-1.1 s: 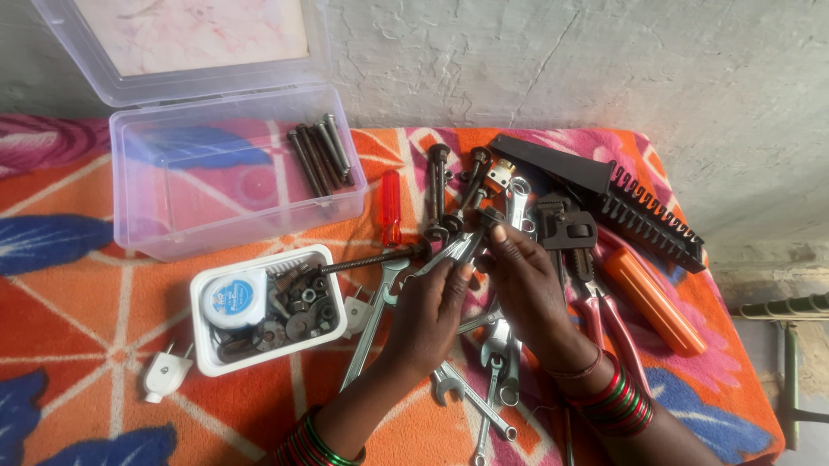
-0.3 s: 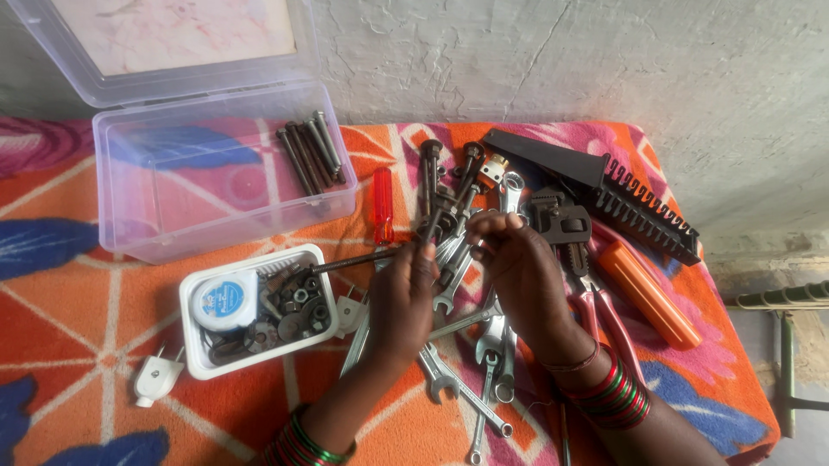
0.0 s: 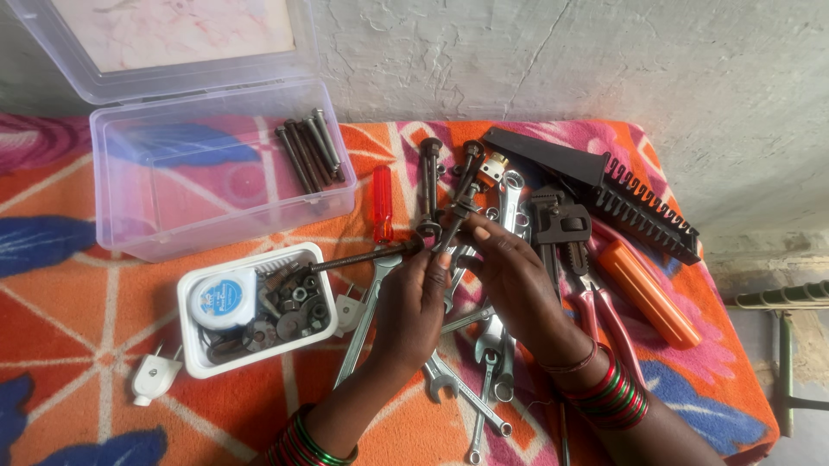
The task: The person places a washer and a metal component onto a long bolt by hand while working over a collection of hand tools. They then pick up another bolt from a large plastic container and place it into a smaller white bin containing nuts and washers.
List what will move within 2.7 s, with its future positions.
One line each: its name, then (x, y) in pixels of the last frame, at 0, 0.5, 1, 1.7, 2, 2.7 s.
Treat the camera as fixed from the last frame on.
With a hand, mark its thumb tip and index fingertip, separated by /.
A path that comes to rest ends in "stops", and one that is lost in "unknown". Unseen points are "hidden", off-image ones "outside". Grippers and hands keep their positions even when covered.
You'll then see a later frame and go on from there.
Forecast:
long dark bolt with nut and washer: (451, 232) (452, 234) (450, 233) (434, 226) (447, 233) (431, 224)
left hand: (441, 254)/(448, 277) (442, 255)/(446, 280) (442, 255)/(453, 269) (429, 246)/(438, 267) (442, 253)/(456, 256) (426, 244)/(435, 270)
right hand: (486, 235)/(455, 221) (483, 245)/(457, 225) (478, 247)/(458, 225) (486, 241)/(474, 233) (480, 247)/(458, 224) (479, 248)/(469, 237)

